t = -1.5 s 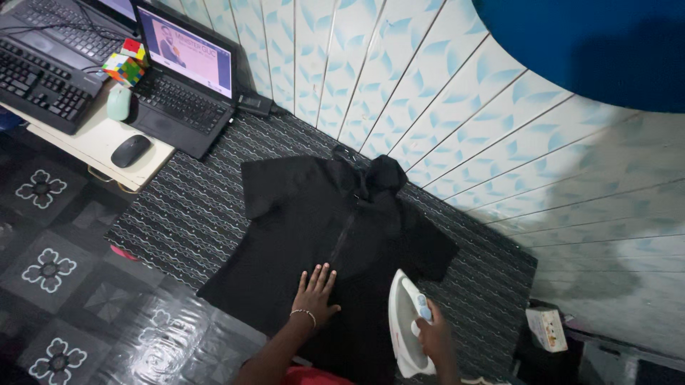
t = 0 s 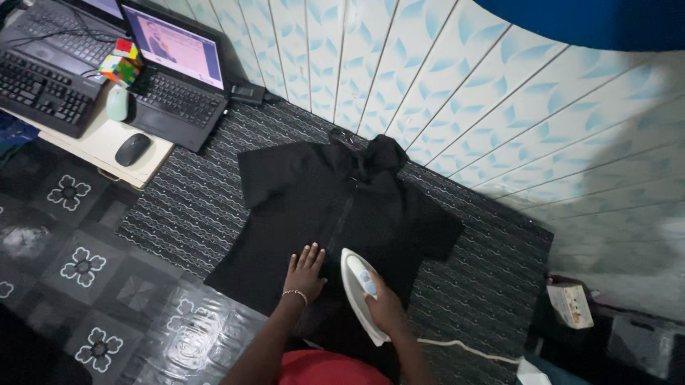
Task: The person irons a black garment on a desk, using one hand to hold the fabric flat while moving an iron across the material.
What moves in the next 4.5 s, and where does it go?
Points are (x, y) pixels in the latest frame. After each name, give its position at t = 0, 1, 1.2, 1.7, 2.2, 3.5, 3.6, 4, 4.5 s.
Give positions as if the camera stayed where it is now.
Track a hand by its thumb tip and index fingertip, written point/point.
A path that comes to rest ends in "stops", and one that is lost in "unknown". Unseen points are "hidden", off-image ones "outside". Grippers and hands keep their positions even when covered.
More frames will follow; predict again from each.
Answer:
white electric iron: (364, 294) (404, 298) (404, 333) (393, 333) (355, 298) (333, 244) (328, 255) (330, 261) (325, 200)
left hand: (324, 281)/(322, 250) (325, 284)/(322, 249) (326, 284)/(324, 250) (310, 300)/(303, 268) (304, 304)/(299, 271) (284, 308)/(285, 275) (286, 306)/(287, 273) (288, 306)/(289, 274) (283, 301)/(292, 277)
right hand: (366, 294)/(372, 267) (406, 289)/(416, 267) (406, 332)/(416, 311) (398, 338)/(405, 313) (356, 301)/(363, 274) (338, 235)/(355, 217) (332, 250)/(349, 230) (334, 256)/(347, 235) (326, 192)/(327, 173)

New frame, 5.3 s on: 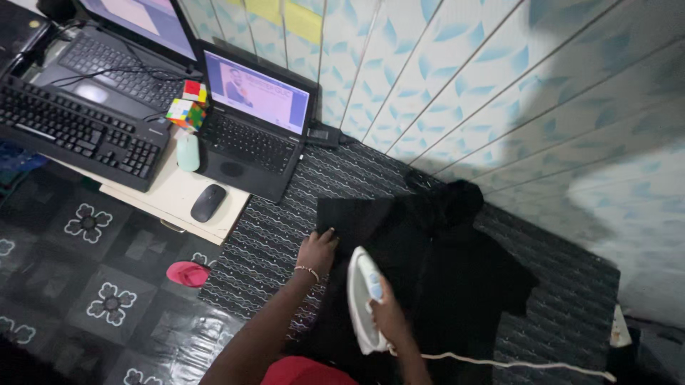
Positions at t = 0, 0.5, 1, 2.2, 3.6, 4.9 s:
white electric iron: (366, 299) (355, 334) (402, 357) (373, 342) (604, 359) (611, 356)
black short-sleeved garment: (417, 283) (417, 283) (417, 283) (417, 283) (417, 283) (402, 286)
left hand: (331, 250)/(337, 240) (332, 255)/(338, 232) (338, 267)/(338, 236) (330, 261)/(336, 233) (403, 330)/(404, 292) (384, 288)/(381, 255)
right hand: (374, 301)/(386, 277) (353, 348)/(360, 320) (402, 364)/(418, 345) (359, 354)/(358, 324) (579, 368)/(596, 370) (466, 326)/(479, 309)

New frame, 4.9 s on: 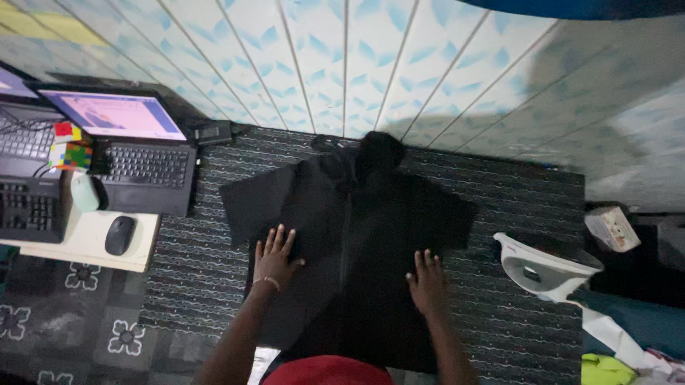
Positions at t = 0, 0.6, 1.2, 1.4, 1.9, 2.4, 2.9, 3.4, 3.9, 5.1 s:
white electric iron: (544, 269) (544, 269) (544, 269) (544, 269) (544, 269) (544, 269) (528, 252) (408, 293) (353, 253) (418, 229)
black short-sleeved garment: (345, 251) (354, 232) (357, 231) (344, 239) stops
left hand: (304, 261)/(293, 229) (310, 205)/(303, 172) (316, 175)/(309, 142) (320, 187)/(311, 161) (358, 289)/(357, 263) (350, 308)/(349, 278) (331, 344)/(331, 314) (328, 352)/(329, 319) stops
right hand: (407, 273)/(419, 252) (416, 219)/(428, 195) (421, 192)/(433, 168) (417, 204)/(431, 183) (402, 293)/(414, 273) (445, 310)/(456, 299) (518, 262)/(539, 250) (415, 288)/(418, 288) (358, 241)/(362, 239) (426, 208)/(428, 214)

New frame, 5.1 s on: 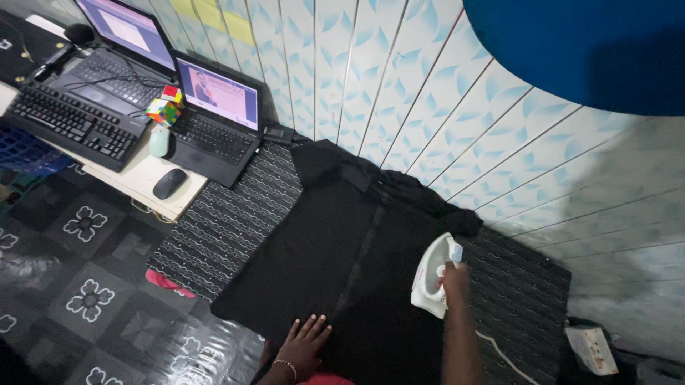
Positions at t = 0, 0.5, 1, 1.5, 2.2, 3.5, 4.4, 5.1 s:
white electric iron: (435, 275) (421, 275) (434, 309) outside (359, 313) (351, 347) (341, 238) (265, 276)
left hand: (321, 364)/(330, 327) (320, 362)/(329, 326) (318, 356)/(331, 323) (313, 350)/(327, 325) (293, 346)/(311, 321) (295, 338)/(301, 315) (268, 320)/(269, 288) (233, 297)/(233, 276)
right hand: (446, 260)/(444, 267) (426, 264)/(429, 268) (442, 300)/(443, 304) outside (367, 304)/(372, 302) (352, 351)/(359, 336) (350, 222)/(361, 220) (275, 271)/(288, 259)

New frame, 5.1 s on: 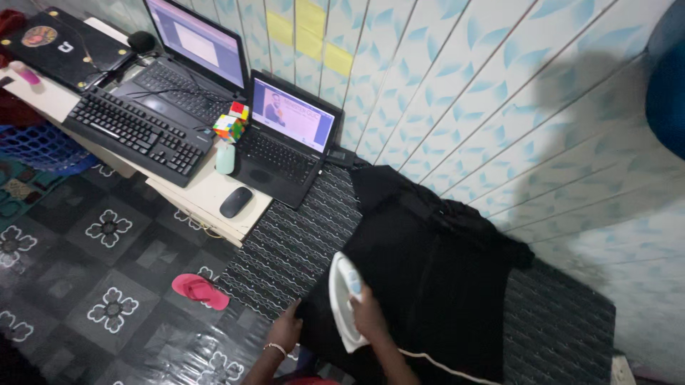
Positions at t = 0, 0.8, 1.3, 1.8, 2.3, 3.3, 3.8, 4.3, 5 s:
white electric iron: (349, 302) (381, 366) (382, 339) (411, 270) (398, 308) (361, 312) (422, 326) outside outside
left hand: (300, 318)/(298, 296) (297, 318)/(293, 296) (330, 349)/(332, 311) (331, 350)/(330, 311) (331, 352)/(330, 312) (319, 338)/(318, 304) (320, 337)/(319, 302) (424, 341)/(438, 319) (465, 293)/(472, 261)
right hand: (351, 296)/(359, 282) (385, 369)/(395, 356) (389, 336)/(398, 334) (418, 257)/(425, 259) (408, 298)/(417, 297) (360, 311)/(372, 297) (431, 321)/(438, 320) outside outside

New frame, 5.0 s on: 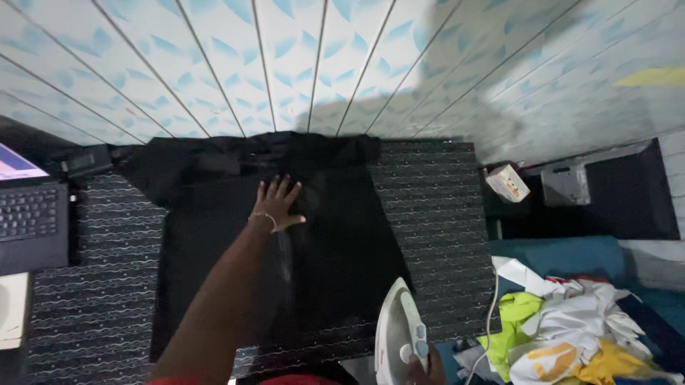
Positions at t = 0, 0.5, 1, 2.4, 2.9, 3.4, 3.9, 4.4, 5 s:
white electric iron: (401, 334) (354, 311) (310, 297) (245, 292) (222, 311) (166, 287) (148, 357) (229, 333) (343, 308)
left hand: (304, 221)/(298, 184) (295, 254)/(283, 231) (256, 346)/(240, 320) (167, 362)/(141, 338) (163, 368)/(142, 342) (163, 368)/(143, 340) (127, 376)/(95, 353) (174, 351)/(158, 323) (209, 332)/(191, 307)
right hand: (408, 334)/(416, 327) (361, 318)/(369, 301) (310, 302)/(319, 279) (246, 289)/(258, 270) (222, 307)/(237, 285) (162, 281)/(166, 260) (149, 360)/(152, 328) (229, 335)/(239, 308) (352, 316)/(367, 306)

